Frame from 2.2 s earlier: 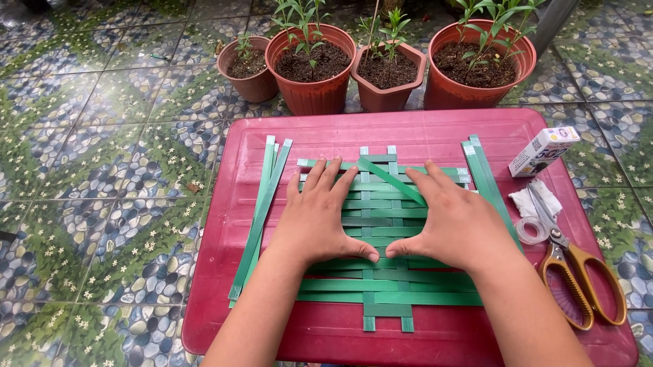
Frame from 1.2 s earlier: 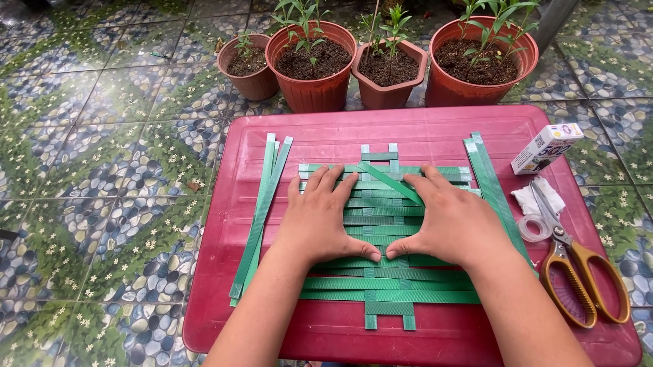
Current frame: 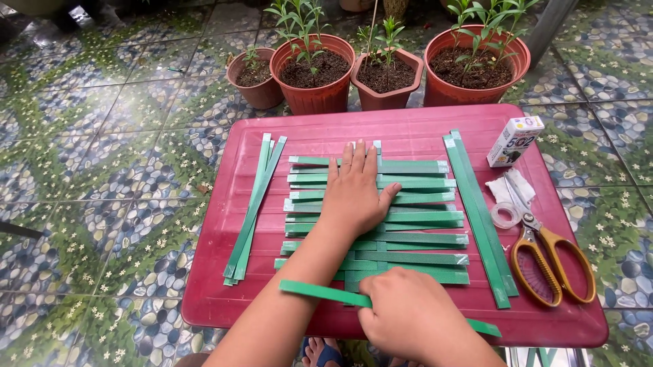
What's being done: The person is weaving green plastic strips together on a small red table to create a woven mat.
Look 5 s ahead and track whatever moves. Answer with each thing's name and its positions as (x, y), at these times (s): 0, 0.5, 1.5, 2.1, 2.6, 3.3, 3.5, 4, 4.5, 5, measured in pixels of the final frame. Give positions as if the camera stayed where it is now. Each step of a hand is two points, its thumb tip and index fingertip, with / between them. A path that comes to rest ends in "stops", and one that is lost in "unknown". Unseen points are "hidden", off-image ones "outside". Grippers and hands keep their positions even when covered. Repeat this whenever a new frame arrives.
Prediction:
green plastic strip: (391, 307) (392, 302) (392, 298) (399, 273) (473, 220) (459, 163) (459, 162) (460, 155) (462, 167) (511, 217)
left hand: (398, 183)/(372, 145) (397, 186)/(372, 149) (396, 184)/(373, 148) (392, 181)/(372, 147) (360, 219)/(344, 179) (357, 203)/(350, 170) (356, 202)/(351, 171) (355, 202)/(351, 170) (360, 203)/(350, 166) (321, 183)/(309, 155)
right hand: (373, 308)/(384, 315) (373, 305)/(382, 311) (372, 300)/(380, 306) (365, 268)/(393, 282) (433, 200)/(440, 206) (399, 155)/(401, 159) (399, 156)/(401, 161) (400, 149)/(403, 159) (398, 148)/(411, 158) (500, 208)/(488, 184)

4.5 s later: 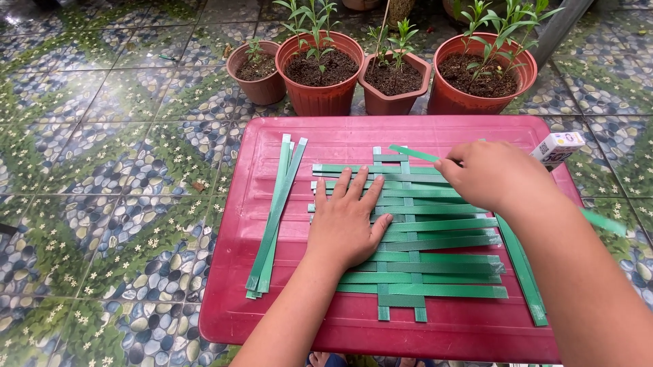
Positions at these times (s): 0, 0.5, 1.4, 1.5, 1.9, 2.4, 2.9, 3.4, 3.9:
green plastic strip: (506, 183) (556, 238) (505, 232) stops
dark green plastic strip: (278, 211) (278, 211) (278, 211) (279, 211) (282, 213) (436, 239) (425, 272) outside outside
left hand: (393, 215)/(381, 176) (361, 195)/(346, 164) (275, 242)/(264, 223) (275, 243)/(265, 226) (268, 232)/(272, 219) (390, 298)/(388, 297) (313, 295)/(297, 283) (309, 300)/(303, 278) (299, 298)/(312, 275)
right hand: (441, 161)/(448, 170) (548, 228)/(531, 202) (513, 228)/(508, 203) (523, 231)/(516, 211) (521, 227)/(509, 213) (421, 255)/(395, 244) (419, 274)/(401, 282) outside outside

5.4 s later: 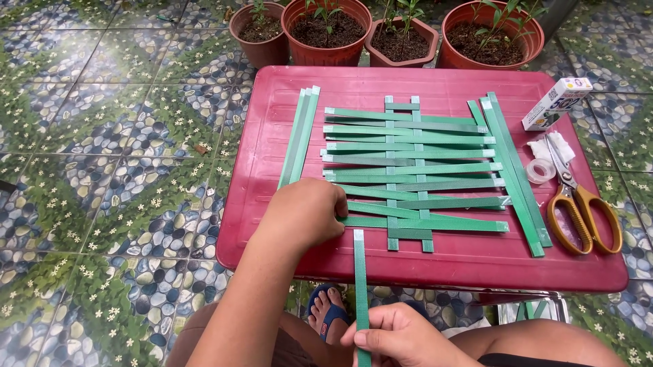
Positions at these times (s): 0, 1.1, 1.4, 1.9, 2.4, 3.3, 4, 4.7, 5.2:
left hand: (330, 225)/(340, 220) (336, 231)/(335, 228) (335, 235)/(336, 228) (338, 235)/(332, 230) (336, 237)/(339, 231) (339, 220)/(342, 215) (350, 210)/(360, 199) (336, 219)/(355, 210) (332, 217)/(354, 204)
right hand: (354, 336)/(342, 343) (350, 326)/(343, 338) (351, 333)/(343, 345) (352, 335)/(346, 347) (352, 338)/(346, 348) (355, 313)/(346, 324) stops

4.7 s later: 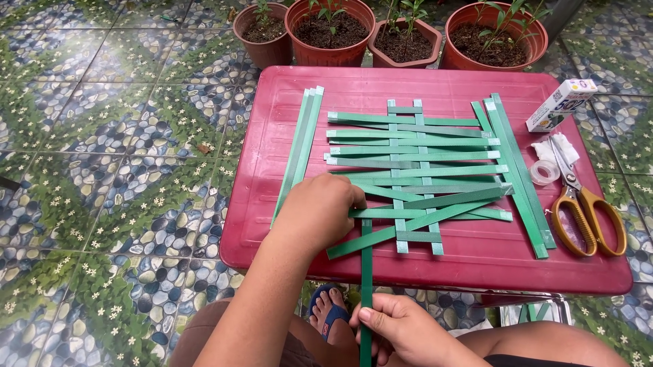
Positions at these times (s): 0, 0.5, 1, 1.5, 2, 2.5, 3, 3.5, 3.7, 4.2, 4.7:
left hand: (340, 218)/(358, 210) (335, 216)/(357, 204) (355, 236)/(366, 211) (359, 266)/(359, 220) (353, 250)/(353, 226) (356, 247)/(358, 217) (356, 253)/(363, 217) (358, 248)/(363, 215) (360, 245)/(363, 215) (336, 223)/(353, 213) (355, 212)/(346, 201)
right hand: (360, 309)/(351, 323) (360, 312)/(353, 326) (362, 307)/(352, 322) (365, 298)/(355, 305) (372, 303)/(383, 266) (396, 315)/(362, 253) (358, 288)/(357, 261) (359, 275)/(365, 261) (352, 294)/(359, 258) (359, 289)/(366, 266) (357, 289)/(367, 264)

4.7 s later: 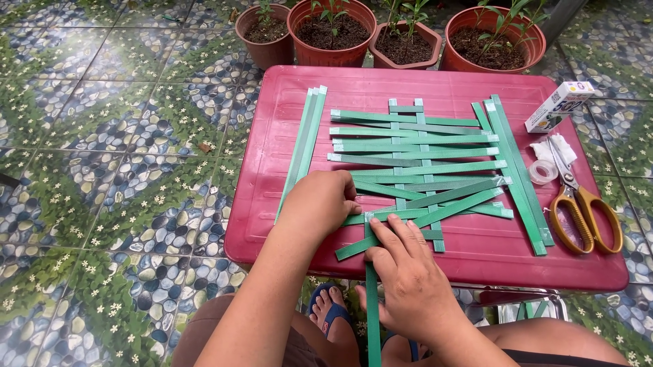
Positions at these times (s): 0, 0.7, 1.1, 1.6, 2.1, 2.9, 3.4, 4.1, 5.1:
left hand: (357, 210)/(348, 199) (356, 209)/(353, 199) (358, 226)/(357, 212) (358, 220)/(348, 208) (355, 234)/(357, 218) (328, 245)/(346, 226) (341, 238)/(343, 226) (340, 219)/(341, 222) (339, 220)/(341, 213)

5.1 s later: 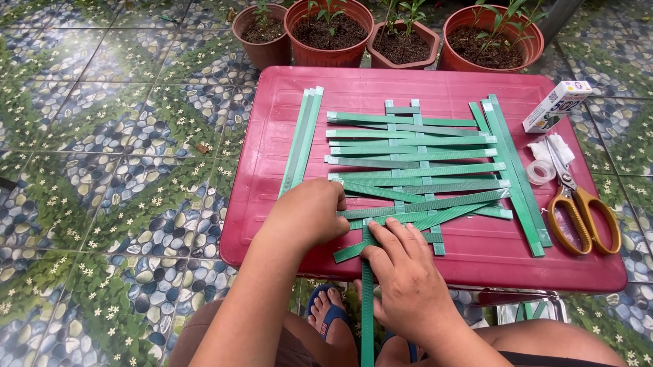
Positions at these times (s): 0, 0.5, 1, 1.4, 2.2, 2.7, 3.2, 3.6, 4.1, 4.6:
dark green plastic strip: (367, 301) (366, 300) (365, 300) (364, 300) (373, 298) (374, 293) (372, 293) (374, 291) (371, 272) (368, 270)
left hand: (336, 222)/(337, 214) (336, 196)/(337, 189) (353, 203)/(357, 186) (354, 207)/(357, 192) (351, 203)/(354, 190) (350, 207)/(353, 194) (348, 208)/(353, 196) (346, 194)/(353, 197) (346, 196)/(356, 193) (349, 198)/(341, 192)
right hand: (361, 276)/(364, 255) (379, 295)/(368, 266) (381, 291)/(368, 267) (398, 295)/(379, 281) (367, 330)/(353, 339) (369, 322)/(355, 330) (366, 315)/(350, 326) (369, 312)/(353, 322) (369, 294)/(352, 302) (365, 320)/(351, 334)

